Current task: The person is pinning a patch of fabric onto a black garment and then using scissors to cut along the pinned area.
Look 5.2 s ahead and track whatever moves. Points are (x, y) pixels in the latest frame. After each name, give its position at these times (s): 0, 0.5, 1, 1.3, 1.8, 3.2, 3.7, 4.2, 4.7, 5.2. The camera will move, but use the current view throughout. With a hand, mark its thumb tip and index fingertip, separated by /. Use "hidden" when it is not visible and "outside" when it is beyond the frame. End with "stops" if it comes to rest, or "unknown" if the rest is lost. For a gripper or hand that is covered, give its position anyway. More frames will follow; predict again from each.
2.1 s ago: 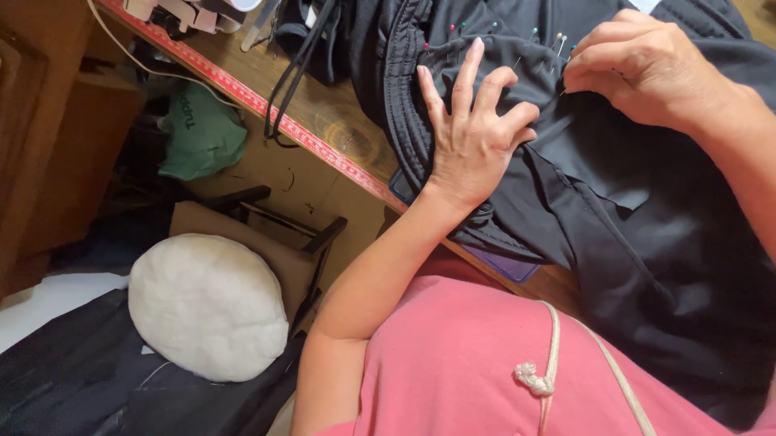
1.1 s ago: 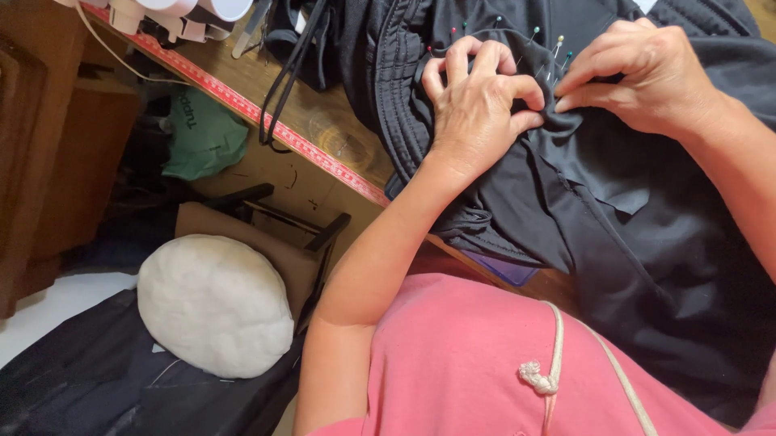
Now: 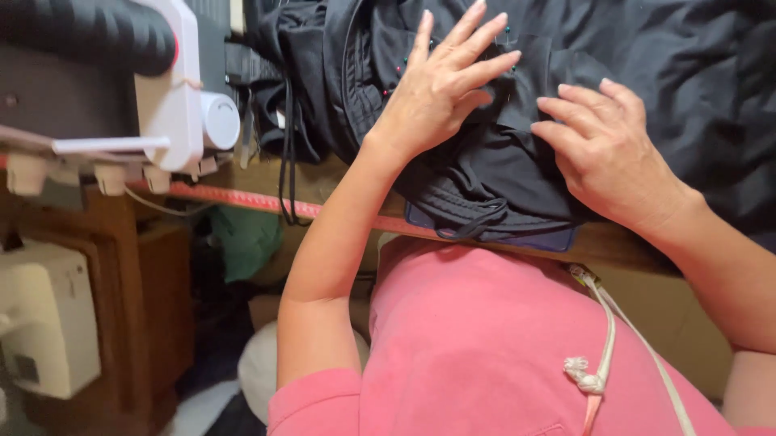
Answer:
black track pants: (533, 133) (513, 160) (542, 134) (541, 132) (534, 145) (560, 143) (553, 148) (544, 142) stops
black fabric patch: (527, 91) (529, 88) (530, 91) (530, 83) (535, 91) (472, 66) (491, 85) (501, 74) (502, 68) (505, 91)
metal scissors: hidden hidden hidden hidden hidden hidden hidden (665, 243) (506, 205) (508, 203)
left hand: (485, 93)/(516, 65) (477, 139)/(509, 83) (502, 167)/(519, 103) (498, 163)/(513, 121) (503, 104)/(517, 49) (442, 76)/(438, 46) (498, 115)/(504, 38) (501, 108)/(507, 30) (497, 97)/(504, 28) (529, 93)/(530, 98)
right hand: (557, 141)/(534, 129) (525, 134)/(507, 128) (531, 45)/(536, 21) (532, 36)/(534, 36) (600, 137)/(641, 120) unknown

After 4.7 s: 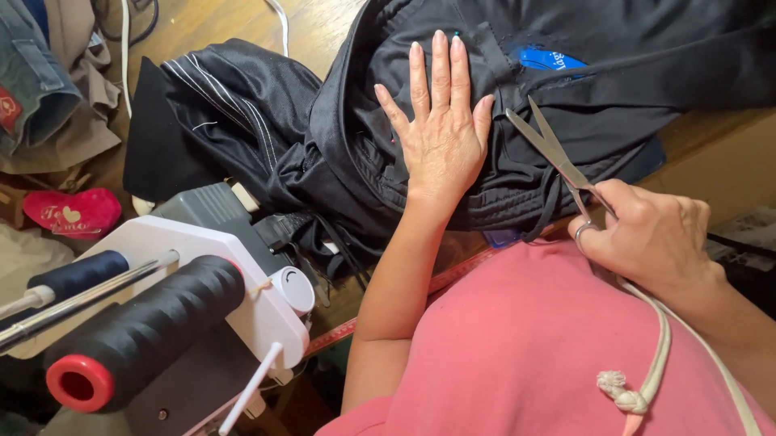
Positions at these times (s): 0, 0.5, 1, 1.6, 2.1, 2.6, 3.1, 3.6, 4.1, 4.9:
black track pants: (558, 103) (563, 104) (567, 101) (550, 101) (549, 102) (561, 97) (580, 100) (569, 90) (578, 92) (567, 84)
black fabric patch: (479, 73) (496, 87) (488, 77) (481, 92) (477, 96) (485, 88) (488, 89) (474, 86) (477, 104) (465, 105)
metal scissors: (567, 170) (568, 167) (563, 164) (553, 152) (545, 144) (545, 141) (553, 154) (571, 159) (558, 143) (559, 158)
left hand: (490, 97)/(457, 45) (519, 73)/(523, 76) (491, 87)/(494, 78) (495, 81)/(494, 76) (494, 75)/(496, 74) (497, 70)/(502, 70) (482, 79)/(508, 31) (488, 115)/(459, 37) (510, 44)/(531, 45) (515, 25)/(517, 40)
right hand: (588, 219)/(603, 207) (586, 219)/(601, 206) (584, 216)/(600, 203) (570, 206)/(577, 186) (554, 195)/(577, 179) (546, 195)/(573, 176) (565, 185)/(572, 181) (552, 207)/(588, 201) (536, 210)/(590, 190) (535, 220)/(583, 202)

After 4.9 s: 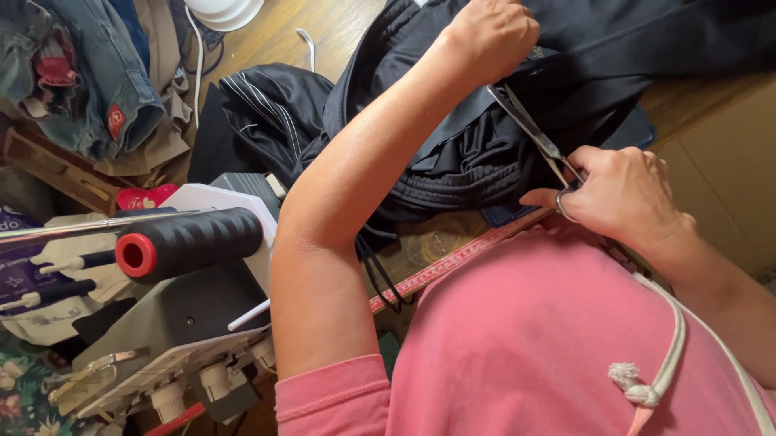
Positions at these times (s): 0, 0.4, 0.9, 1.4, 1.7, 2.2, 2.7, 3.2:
metal scissors: (542, 142) (545, 141) (544, 142) (538, 125) (538, 121) (541, 125) (538, 119) (536, 113)
left hand: (504, 39)/(507, 52) (492, 57)/(508, 68) (505, 56)/(516, 63) (503, 52)/(517, 65) (505, 51)/(516, 68) (504, 52)/(516, 67) (505, 53)/(520, 64) (512, 58)/(519, 67)
right hand: (523, 198)/(573, 184) (526, 194)/(569, 179) (524, 197)/(577, 186) (518, 179)/(564, 170) (516, 173)/(559, 159) (525, 180)/(561, 159) (512, 176)/(561, 159) (515, 161)/(558, 148)

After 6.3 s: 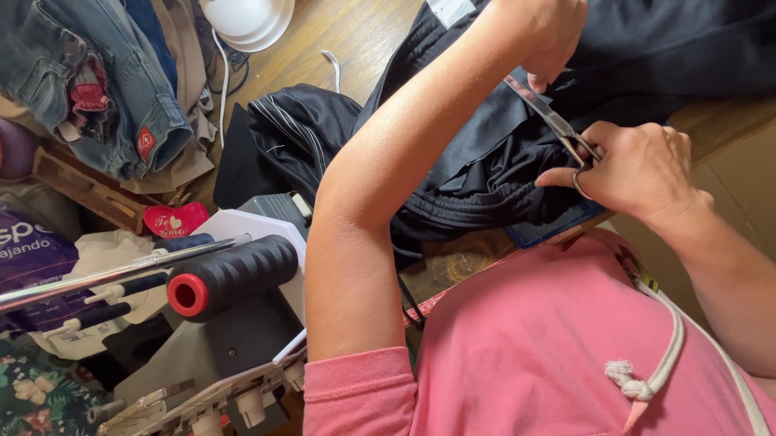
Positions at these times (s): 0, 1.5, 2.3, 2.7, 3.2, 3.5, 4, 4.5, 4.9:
black track pants: hidden (584, 101) (581, 100) (578, 103) (581, 98) (579, 95) (577, 95) (576, 94) (557, 107)
metal scissors: (557, 124) (549, 120) (537, 114) (541, 115) (528, 108) (527, 101) (525, 102) (522, 96) (591, 61)
right hand: (540, 180)/(591, 158) (540, 177)/(590, 157) (535, 171)/(585, 148) (538, 170)/(587, 150) (520, 170)/(566, 140) (520, 159)/(572, 139) (517, 163)/(566, 138) (518, 150)/(559, 130) (561, 127)/(589, 110)

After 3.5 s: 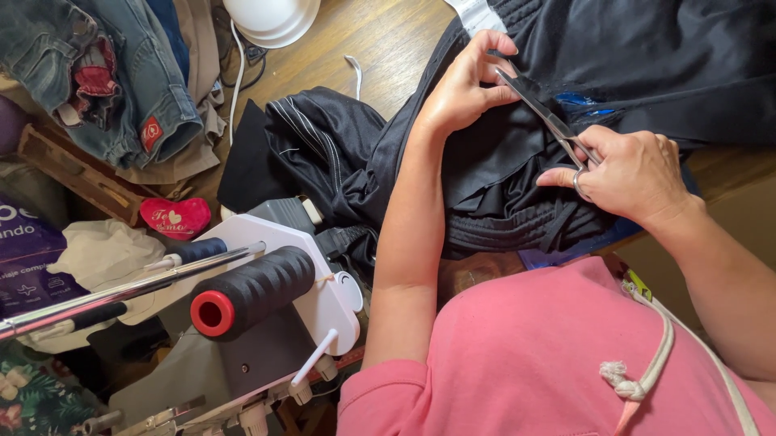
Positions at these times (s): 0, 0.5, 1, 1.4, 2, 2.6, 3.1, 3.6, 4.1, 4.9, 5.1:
black track pants: (594, 119) (592, 119) (591, 117) (571, 129) (576, 128) (576, 128) (576, 128) (576, 128) (556, 114) (594, 96) (594, 101)
black fabric patch: (500, 140) (499, 141) (499, 141) (502, 140) (481, 147) stops
metal scissors: (554, 124) (553, 125) (549, 118) (627, 92) (715, 52) outside outside stops
small black fabric scrap: hidden hidden hidden (529, 88) (539, 101) (548, 160) (764, 90) outside hidden hidden hidden
left hand: (517, 93)/(511, 56) (518, 95)/(511, 57) (521, 99)/(516, 38) (524, 101)/(523, 33) (561, 98)/(553, 93) (547, 169)/(544, 153) (754, 93)/(722, 55) (706, 149)/(681, 120) (667, 186)/(636, 163) (665, 168)/(638, 170) (657, 154)/(621, 178)
right hand: (540, 180)/(593, 165) (537, 183)/(587, 163) (539, 171)/(579, 154) (586, 153)/(616, 139) (680, 98)/(718, 79) outside (765, 96)/(765, 57) outside outside (670, 189)/(688, 149) (657, 146)/(688, 110)

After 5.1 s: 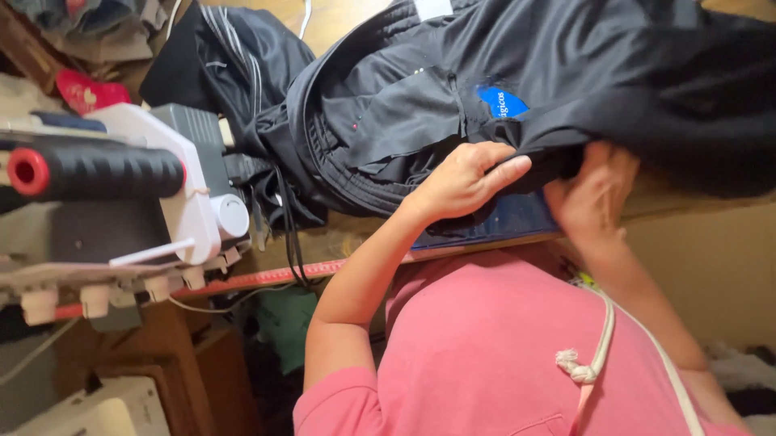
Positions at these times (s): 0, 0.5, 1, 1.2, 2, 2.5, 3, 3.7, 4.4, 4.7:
black track pants: (540, 115) (535, 137) (534, 143) (532, 142) (526, 143) (530, 157) (544, 149) (562, 137) (570, 152) (568, 156)
left hand: (525, 166)/(498, 181) (517, 177)/(512, 171) (509, 162)/(478, 70) (492, 166)/(458, 76) (510, 192)/(484, 116) (525, 204)/(511, 134) (548, 155)/(555, 102) (551, 162)/(553, 95) (551, 171)/(561, 109) (545, 172)/(560, 124)
right hand: (553, 167)/(587, 142) (656, 181)/(648, 162) (558, 131)/(561, 91) (529, 183)/(551, 72) (536, 131)/(536, 131) (530, 136)/(530, 119) (580, 207)/(565, 162) (584, 139)/(603, 127) (659, 124)/(693, 96) (653, 209)/(676, 216)

